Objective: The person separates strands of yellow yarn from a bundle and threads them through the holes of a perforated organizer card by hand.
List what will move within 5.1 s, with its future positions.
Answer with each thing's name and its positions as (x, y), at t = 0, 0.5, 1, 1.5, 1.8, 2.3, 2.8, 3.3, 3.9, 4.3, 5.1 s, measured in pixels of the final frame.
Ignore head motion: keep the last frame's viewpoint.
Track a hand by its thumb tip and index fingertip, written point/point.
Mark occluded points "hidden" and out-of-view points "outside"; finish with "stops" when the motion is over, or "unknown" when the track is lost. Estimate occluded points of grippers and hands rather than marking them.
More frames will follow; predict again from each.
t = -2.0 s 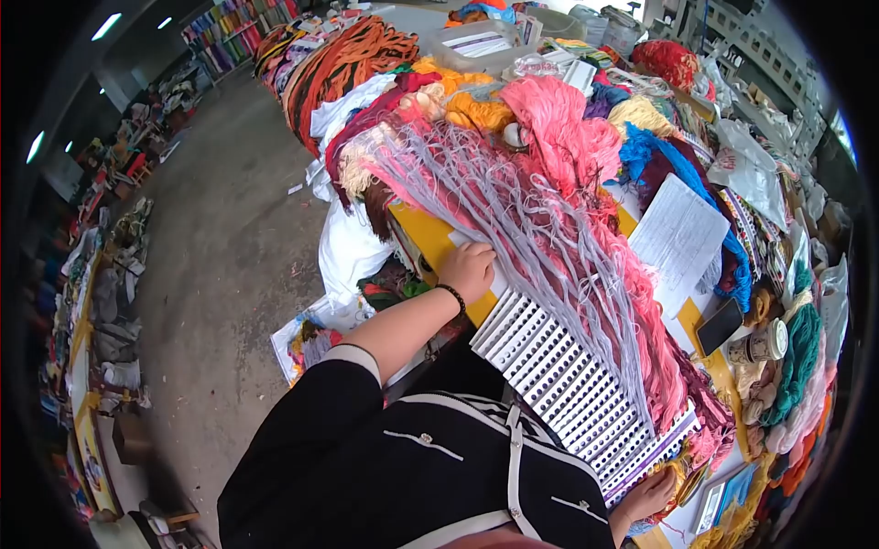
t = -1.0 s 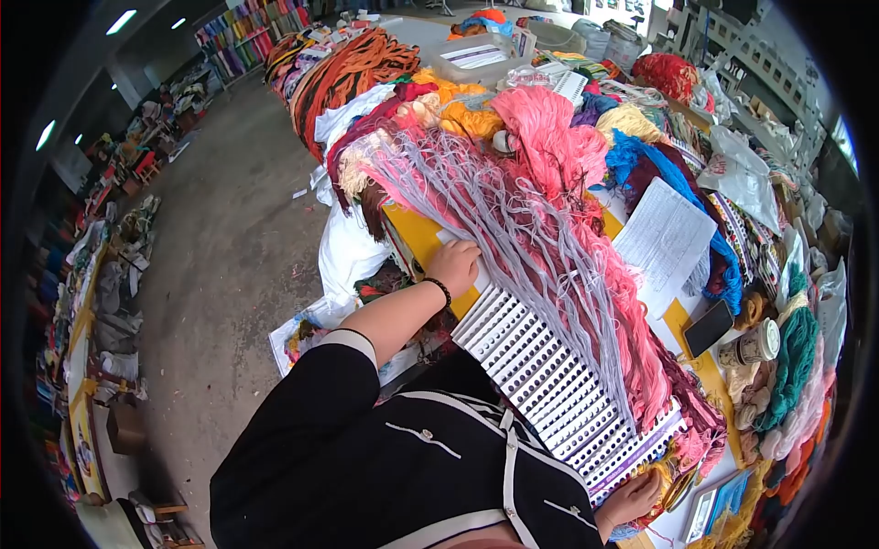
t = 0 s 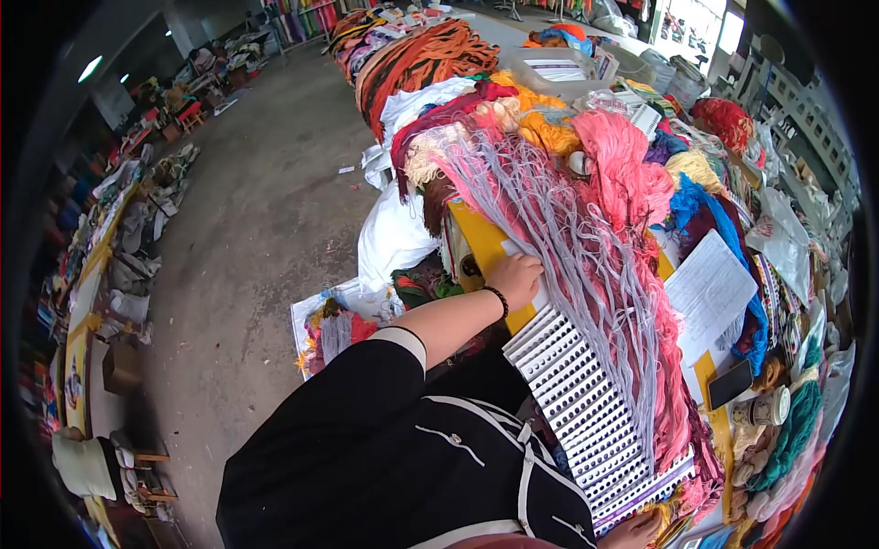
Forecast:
left hand: (535, 280)/(541, 273) (534, 276)/(539, 269) (569, 299)/(572, 291) (533, 268)/(537, 254) (533, 270)/(538, 256) (532, 271)/(536, 258) (528, 266)/(533, 254) (530, 271)/(535, 259) (532, 273)/(538, 262) (530, 272)/(537, 263) (518, 260)/(522, 248)
right hand: (656, 513)/(659, 513) (651, 514)/(659, 513) (635, 483)/(641, 478) (670, 480)/(680, 475) (696, 519)/(698, 517) (675, 497)/(685, 493) (674, 499)/(680, 496) (685, 349)/(694, 340) (670, 324)/(671, 320) (666, 324)/(667, 322) outside

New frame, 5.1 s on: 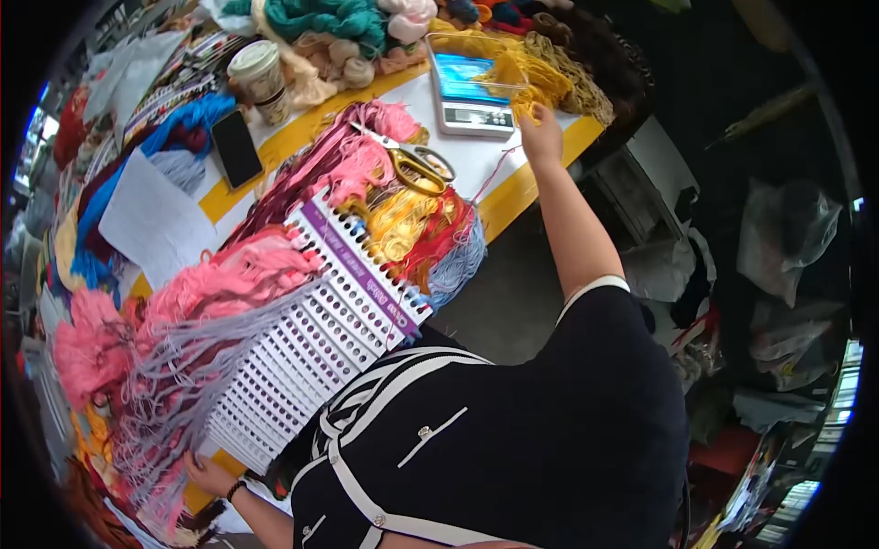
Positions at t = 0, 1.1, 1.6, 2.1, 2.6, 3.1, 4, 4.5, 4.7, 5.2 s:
yellow yarn bundle: (519, 59) (504, 55) (505, 43) (592, 7) (114, 327) (185, 542) (198, 521) (200, 512) (214, 527) (212, 419)
clear plastic scale cover: (477, 69) (489, 79) (509, 62) (483, 164) stops
left hand: (194, 458)/(185, 453) (197, 461)/(187, 456) (197, 461)/(187, 456) (193, 455)/(185, 449) (193, 483)/(135, 443) outside outside outside/(192, 543) outside (290, 515)/(286, 507)
right hand: (521, 115)/(535, 108) (526, 82)/(530, 78) (557, 20)/(546, 21) unknown

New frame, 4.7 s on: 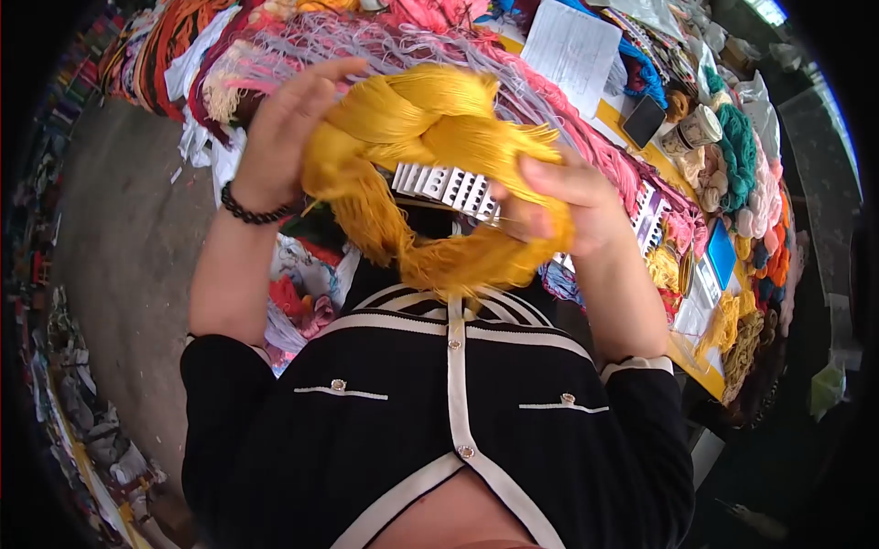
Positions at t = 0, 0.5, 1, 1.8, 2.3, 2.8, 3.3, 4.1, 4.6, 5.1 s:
yellow yarn bundle: (426, 121) (528, 139) (398, 196) (175, 172) (295, 215) (349, 156) (365, 146) (363, 142) (367, 143) (376, 148)
left hand: (325, 87)/(359, 76) (347, 232)/(347, 227) (293, 129)/(348, 104) unknown
right hand: (521, 172)/(484, 172) (634, 129)/(589, 146) (526, 303)/(521, 281) (504, 246)/(492, 229) (437, 242)/(430, 221) (415, 187)/(410, 174) (415, 139)/(406, 141) (416, 135)/(406, 135) (421, 137)/(411, 135) (422, 142)/(413, 142)

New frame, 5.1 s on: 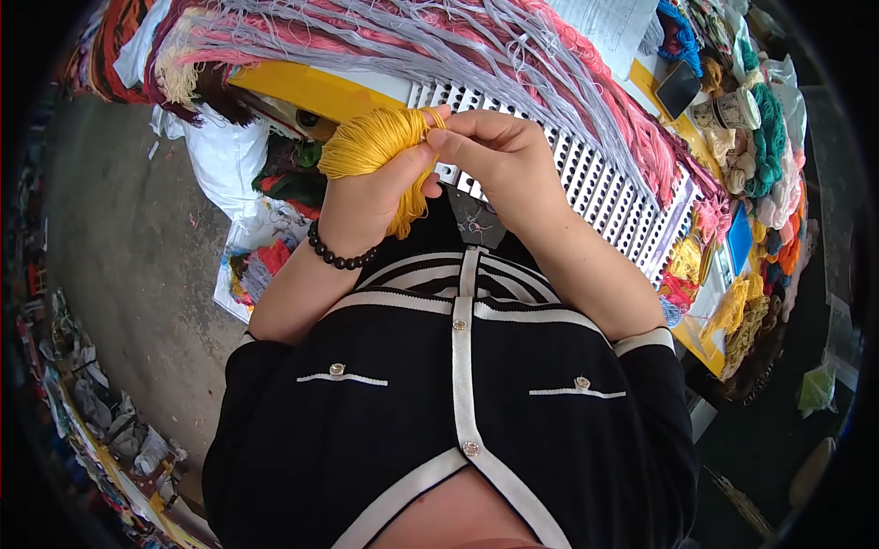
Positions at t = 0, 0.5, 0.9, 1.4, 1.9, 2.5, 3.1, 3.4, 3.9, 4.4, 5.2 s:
yellow yarn bundle: (375, 143) (383, 141) (374, 142) (315, 182) (249, 208) (352, 81) (349, 82) (348, 82) (349, 83) (334, 79) (370, 91)
yellow yarn strands: hidden (456, 122) (463, 122) (620, 123) (695, 188) (570, 132) (561, 126) (584, 134) (567, 131) (573, 137) (594, 148)
left hand: (425, 146)/(440, 116) (431, 151)/(442, 107) (421, 147)/(441, 112) (243, 142)/(254, 108) (221, 174)/(247, 138) (411, 89)/(406, 76) (412, 87)/(415, 81) (410, 88)/(413, 79) (415, 90)/(416, 81) (384, 87)/(380, 76) (426, 96)/(439, 81)
right hand: (442, 140)/(428, 137) (444, 134)/(432, 137) (446, 137)/(434, 140) (720, 104)/(706, 89) (747, 107)/(744, 98) (421, 85)/(430, 101) (409, 75)/(431, 92) (417, 84)/(430, 104) (415, 82)/(428, 93) (446, 86)/(447, 90) (450, 86)/(439, 86)

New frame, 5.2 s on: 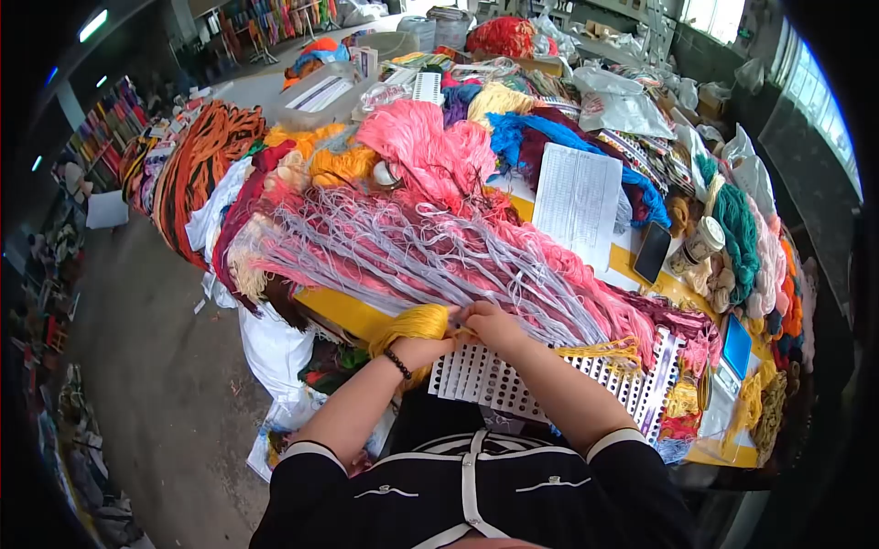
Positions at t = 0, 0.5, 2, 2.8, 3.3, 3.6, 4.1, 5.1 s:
yellow yarn bundle: (409, 327) (305, 311) (408, 361) (410, 361) (403, 365) (351, 380) (327, 391) (400, 317)
yellow yarn strands: (577, 351) (383, 310) (359, 315) stops
yellow yarn strands: hidden hidden hidden (459, 350) (456, 347) (551, 350) (563, 353) (560, 351)
left hand: (451, 331)/(460, 316) (277, 275)/(283, 265) (439, 363)/(448, 341) (438, 366)/(450, 340) (429, 354)/(441, 342) (284, 349)/(285, 351) (341, 347)/(360, 335) (437, 316)/(436, 309)
right hand: (468, 323)/(461, 321) (462, 326)/(463, 322) (454, 361)/(447, 356) (451, 360)/(450, 366) (460, 356)/(460, 350) (656, 298)/(646, 295) (542, 314)/(543, 310) (468, 326)/(466, 328)

